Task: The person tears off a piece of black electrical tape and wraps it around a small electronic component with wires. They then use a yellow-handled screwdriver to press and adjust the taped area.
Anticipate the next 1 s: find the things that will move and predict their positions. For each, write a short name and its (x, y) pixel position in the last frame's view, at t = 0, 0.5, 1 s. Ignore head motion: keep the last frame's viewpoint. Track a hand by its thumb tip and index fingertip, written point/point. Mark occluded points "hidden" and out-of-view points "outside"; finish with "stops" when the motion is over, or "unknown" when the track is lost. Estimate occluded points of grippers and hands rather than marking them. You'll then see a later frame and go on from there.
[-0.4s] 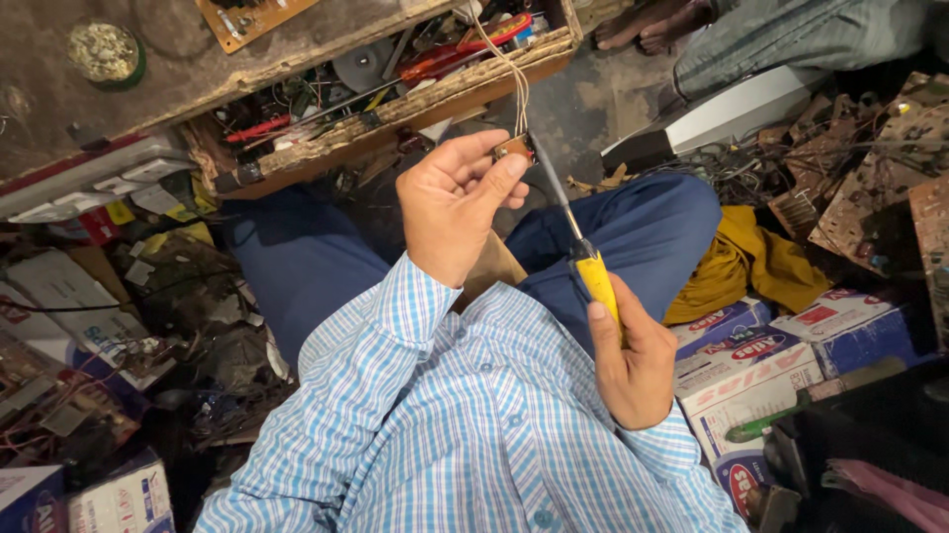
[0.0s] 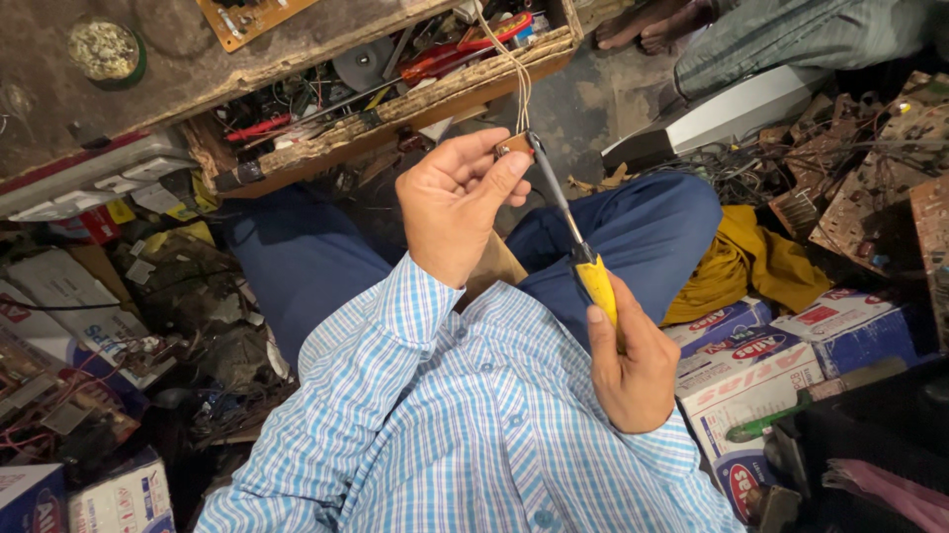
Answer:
small brown electronic component with wires: (515, 148) (515, 149) (478, 184)
yellow-handled soldering iron: (581, 252) (646, 221) hidden
left hand: (518, 161)/(507, 132) (513, 163)/(504, 133) (472, 200)/(452, 166)
right hand: (598, 308)/(608, 271) (623, 270)/(615, 253) (435, 92)/(445, 61)

